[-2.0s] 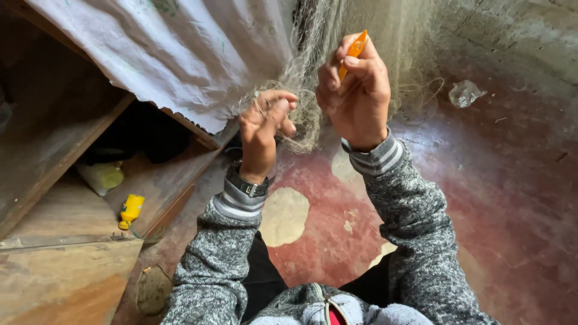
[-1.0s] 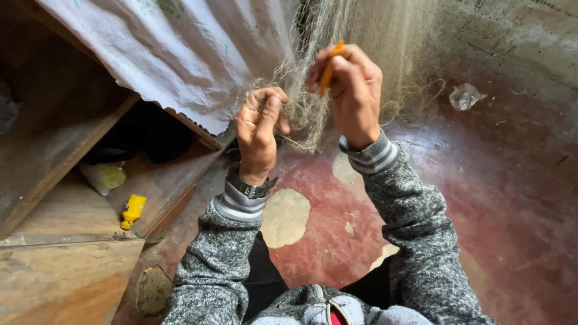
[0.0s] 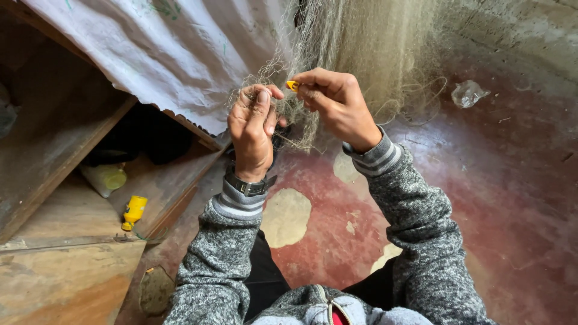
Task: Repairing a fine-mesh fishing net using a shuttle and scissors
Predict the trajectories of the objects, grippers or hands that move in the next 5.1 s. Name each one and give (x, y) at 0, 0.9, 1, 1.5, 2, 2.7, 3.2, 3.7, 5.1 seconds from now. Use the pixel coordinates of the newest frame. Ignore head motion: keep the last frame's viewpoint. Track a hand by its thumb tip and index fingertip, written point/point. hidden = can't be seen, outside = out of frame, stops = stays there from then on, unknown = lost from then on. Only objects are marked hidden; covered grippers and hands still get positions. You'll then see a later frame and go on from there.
orange netting shuttle: (296, 87) (257, 157) (274, 130) (296, 127) (296, 128) (342, 94) (369, 100) (362, 87) (302, 125)
fine-mesh fishing net: (316, 56) (317, 62) (317, 61) (325, 57) (338, 57) (340, 57) (343, 59) (346, 56) (338, 58)
left hand: (263, 93)/(268, 94) (269, 94)/(278, 97) (270, 91)/(276, 92) (292, 93)/(297, 95) (318, 99)/(320, 100) (316, 97)/(320, 102) (320, 100)/(322, 103) (315, 106)/(317, 105) (309, 97)/(314, 97)
right hand: (300, 90)/(289, 81) (270, 156)/(258, 148) (290, 127)/(274, 121) (291, 126)/(292, 115) (299, 131)/(293, 122) (347, 100)/(345, 91) (337, 94)/(340, 84) (329, 84)/(325, 86) (300, 133)/(293, 129)

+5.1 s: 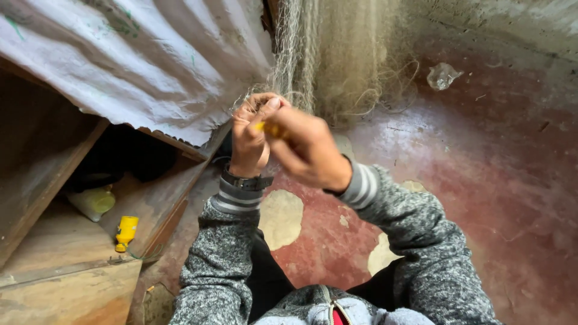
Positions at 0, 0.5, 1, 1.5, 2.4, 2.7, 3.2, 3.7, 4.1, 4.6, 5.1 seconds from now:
orange netting shuttle: (270, 129) (279, 127) (306, 106) (310, 77) (312, 82) (320, 82) (326, 83) (324, 80) (308, 95) (289, 123) (295, 120)
left hand: (276, 100)/(282, 100) (287, 101)/(293, 102) (275, 86)/(278, 88) (282, 96)/(285, 98) (278, 104)/(281, 105) (275, 104)/(278, 106) (278, 104)/(279, 106) (276, 107)/(279, 107) (277, 106)/(278, 107) (270, 106)/(272, 111) (270, 103)/(273, 109)
right hand: (269, 137)/(262, 135) (282, 130)/(280, 129) (313, 111)/(307, 109) (310, 80)/(306, 82) (299, 85)/(296, 78) (300, 80)/(298, 72) (294, 77)/(288, 78) (303, 71)/(299, 70) (283, 90)/(277, 83) (287, 107)/(278, 99) (291, 106)/(278, 101)

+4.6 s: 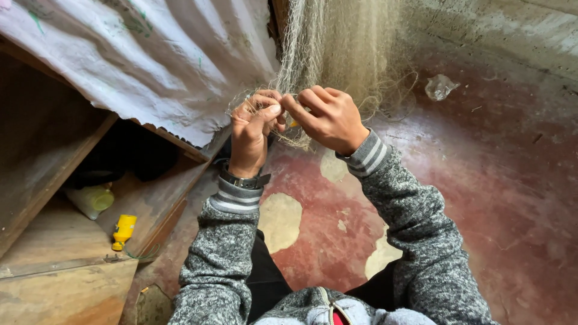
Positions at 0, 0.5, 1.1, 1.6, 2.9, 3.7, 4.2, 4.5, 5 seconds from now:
orange netting shuttle: (295, 123) (302, 120) (327, 95) (328, 90) (336, 82) (328, 85) stops
left hand: (277, 106)/(279, 112) (278, 104)/(280, 110) (283, 89)/(295, 80) (280, 89)/(285, 86) (274, 94)/(281, 92) (259, 95)/(268, 98) (256, 94)/(264, 102) (259, 97)/(267, 106) (265, 97)/(267, 99)
right hand: (295, 108)/(286, 100) (299, 107)/(286, 102) (305, 89)/(298, 95) (307, 85)/(300, 90) (306, 72)/(298, 80) (294, 82)/(293, 86) (294, 81)/(291, 84) (293, 83)/(290, 86) (293, 86)/(299, 98)

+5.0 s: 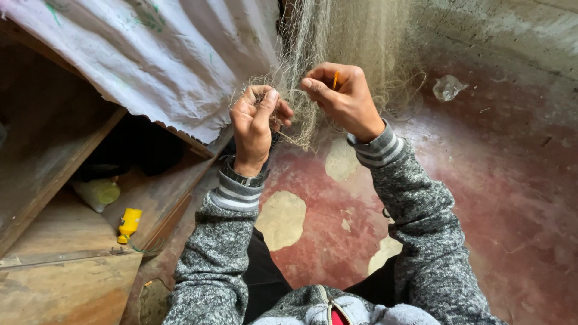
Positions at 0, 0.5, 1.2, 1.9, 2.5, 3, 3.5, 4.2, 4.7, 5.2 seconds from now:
orange netting shuttle: (335, 81) (317, 97) (332, 81) (335, 84) (336, 86) (337, 83) (330, 84) (328, 82) (326, 86) (325, 88)
left hand: (273, 92)/(274, 94) (279, 93)/(284, 96) (287, 87)/(288, 78) (293, 85)/(295, 83) (295, 86)/(295, 87) (300, 88)/(300, 89) (296, 93)/(297, 87) (282, 92)/(290, 83) (285, 93)/(291, 89) (283, 92)/(289, 93)
right hand: (301, 81)/(307, 93) (287, 91)/(283, 88) (308, 79)/(304, 81) (307, 78)/(308, 88) (309, 76)/(311, 88) (312, 82)/(311, 91) (302, 91)/(307, 101) (298, 89)/(301, 95) (295, 92)/(298, 98) (294, 94)/(297, 100)

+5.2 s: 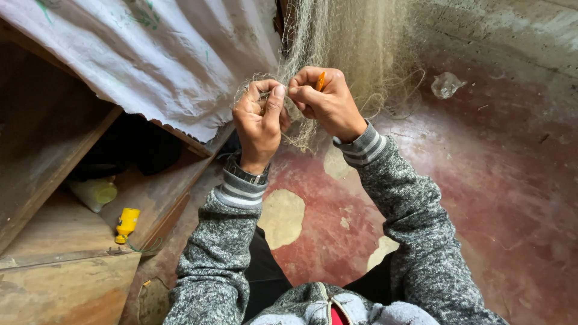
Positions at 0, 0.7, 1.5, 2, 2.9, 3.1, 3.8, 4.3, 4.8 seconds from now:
orange netting shuttle: (321, 82) (322, 101) (338, 90) (316, 80) (315, 76) (316, 76) (318, 75) (321, 74) (332, 75)
fine-mesh fishing net: (311, 54) (308, 55) (310, 53) (305, 48) (301, 45) stops
left hand: (278, 87)/(284, 87) (269, 82)/(275, 87) (272, 86)/(279, 88) (247, 86)/(258, 88) (248, 86)/(239, 70) (253, 85)/(243, 63) (244, 79)/(242, 70) (252, 79)/(245, 61) (265, 87)/(268, 72)
right hand: (290, 89)/(292, 95) (290, 112)/(285, 116) (307, 94)/(296, 91) (285, 83)/(284, 85) (283, 75)/(283, 78) (285, 74)/(284, 78) (287, 75)/(288, 79) (288, 74)/(289, 78) (301, 68)/(306, 57)

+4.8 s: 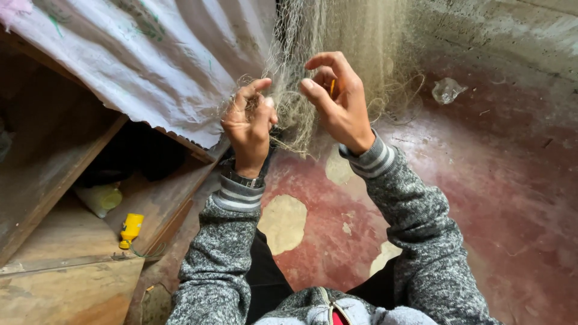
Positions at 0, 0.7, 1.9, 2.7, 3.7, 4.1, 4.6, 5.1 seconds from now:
orange netting shuttle: (332, 88) (284, 87) (278, 91) (312, 69) (307, 80) (332, 66) (310, 87) (299, 96)
left hand: (267, 99)/(270, 85) (261, 90)/(266, 89) (260, 91)/(267, 93) (259, 88)/(271, 91) (272, 103)/(273, 88) (269, 102)/(267, 86) (267, 101)/(264, 86) (266, 106)/(262, 86)
right hand: (302, 81)/(307, 70) (295, 87)/(284, 84) (282, 94)/(277, 87) (325, 67)/(320, 59) (289, 85)/(287, 69) (312, 68)/(305, 58) (291, 83)/(283, 86) (280, 88)/(279, 88)

